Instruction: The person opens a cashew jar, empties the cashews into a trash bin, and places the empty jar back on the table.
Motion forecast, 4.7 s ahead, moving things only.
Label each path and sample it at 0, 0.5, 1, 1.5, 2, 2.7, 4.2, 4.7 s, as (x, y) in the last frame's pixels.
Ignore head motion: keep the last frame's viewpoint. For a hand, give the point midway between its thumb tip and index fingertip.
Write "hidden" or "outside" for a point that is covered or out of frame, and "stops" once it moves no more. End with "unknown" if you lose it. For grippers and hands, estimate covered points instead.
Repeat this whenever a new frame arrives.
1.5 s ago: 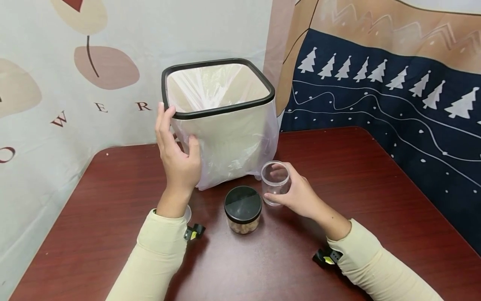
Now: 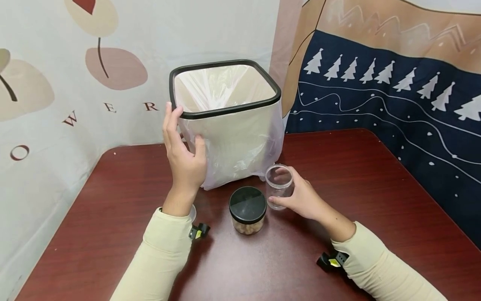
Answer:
empty clear plastic jar: (279, 186) (279, 186) (280, 186) (281, 186) (283, 188) (284, 185) (288, 183) (288, 183)
left hand: (181, 123) (181, 123) (176, 121) (179, 129) (230, 171) (257, 196) (259, 207) (256, 209)
right hand: (267, 186) (267, 188) (268, 188) (270, 189) (271, 189) (273, 185) (272, 181) (274, 177)

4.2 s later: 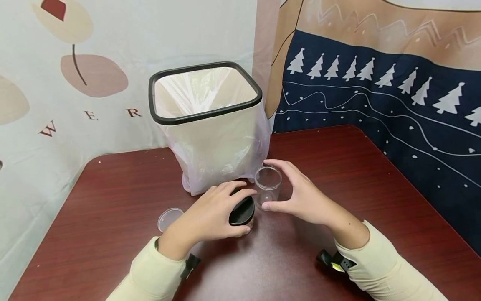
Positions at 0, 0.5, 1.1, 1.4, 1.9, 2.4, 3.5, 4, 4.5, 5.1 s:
clear jar of cashews: (243, 226) (242, 227) (242, 229) (243, 226) (243, 222) (247, 217) (258, 221) (260, 222) (262, 222) (266, 237)
black screw lid: (239, 208) (238, 209) (238, 211) (237, 208) (233, 204) (231, 204) (241, 213) (243, 213) (246, 215) (250, 234)
left hand: (246, 210) (243, 212) (243, 215) (243, 210) (240, 206) (241, 205) (250, 215) (253, 216) (257, 217) (263, 241)
right hand: (257, 183) (259, 179) (257, 184) (254, 189) (248, 195) (243, 204) (239, 211) (237, 216) (239, 217) (243, 239)

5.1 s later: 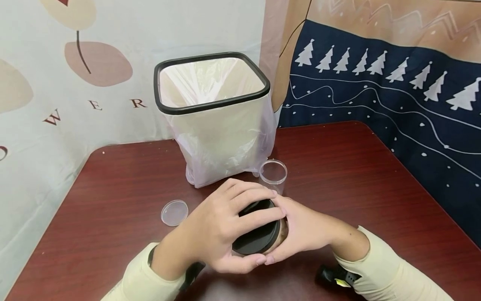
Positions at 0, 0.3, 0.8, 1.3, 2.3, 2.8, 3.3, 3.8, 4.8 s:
clear jar of cashews: (271, 232) (273, 243) (271, 244) (268, 236) (267, 227) (268, 231) (269, 240) (268, 236) (267, 224)
black screw lid: (256, 228) (259, 240) (259, 240) (253, 233) (253, 223) (255, 227) (257, 237) (254, 232) (253, 220)
left hand: (270, 235) (275, 250) (273, 248) (269, 241) (268, 228) (270, 233) (272, 242) (270, 238) (267, 223)
right hand: (248, 233) (253, 248) (249, 245) (245, 239) (245, 222) (245, 225) (247, 240) (245, 233) (244, 220)

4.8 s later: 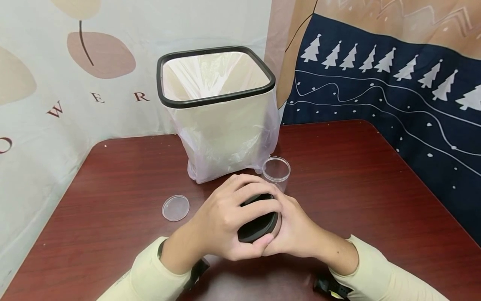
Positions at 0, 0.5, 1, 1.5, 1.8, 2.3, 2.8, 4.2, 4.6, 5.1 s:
black screw lid: (256, 217) (257, 211) (257, 207) (256, 214) (256, 217) (256, 220) (257, 221) (258, 217) (257, 213) (258, 210)
left hand: (271, 221) (268, 211) (270, 211) (263, 222) (266, 226) (271, 227) (271, 229) (269, 221) (269, 216) (270, 213)

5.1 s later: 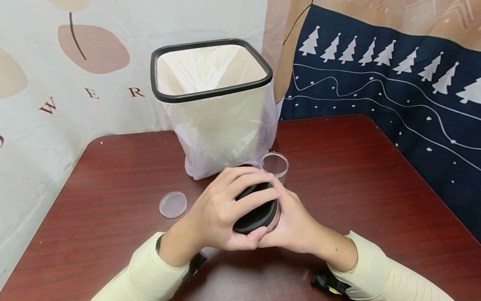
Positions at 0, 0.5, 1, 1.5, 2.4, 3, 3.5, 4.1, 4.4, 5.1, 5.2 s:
clear jar of cashews: (268, 214) (269, 212) (268, 215) (271, 229) (273, 247) (276, 256) (275, 252) (274, 248) (274, 246) (272, 239) (272, 238)
black screw lid: (254, 207) (255, 204) (254, 207) (257, 224) (262, 239) (266, 249) (263, 243) (262, 238) (260, 235) (259, 229) (258, 228)
left hand: (266, 210) (266, 205) (268, 212) (270, 230) (276, 252) (278, 263) (275, 255) (273, 247) (272, 243) (270, 236) (269, 233)
right hand: (246, 207) (246, 202) (245, 205) (246, 232) (259, 251) (269, 268) (262, 257) (260, 253) (258, 248) (253, 240) (251, 238)

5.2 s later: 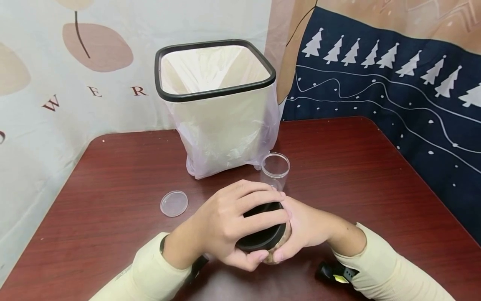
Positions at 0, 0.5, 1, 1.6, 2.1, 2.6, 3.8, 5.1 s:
clear jar of cashews: (274, 237) (270, 223) (270, 213) (269, 208) (269, 204) (268, 201) (265, 193) (268, 183)
black screw lid: (261, 227) (258, 214) (256, 206) (256, 200) (255, 196) (250, 192) (241, 184) (224, 172)
left hand: (272, 232) (268, 219) (267, 210) (267, 199) (265, 192) (261, 187) (243, 176) (218, 157)
right hand: (253, 237) (247, 225) (247, 212) (247, 204) (248, 200) (247, 199) (248, 194) (256, 185)

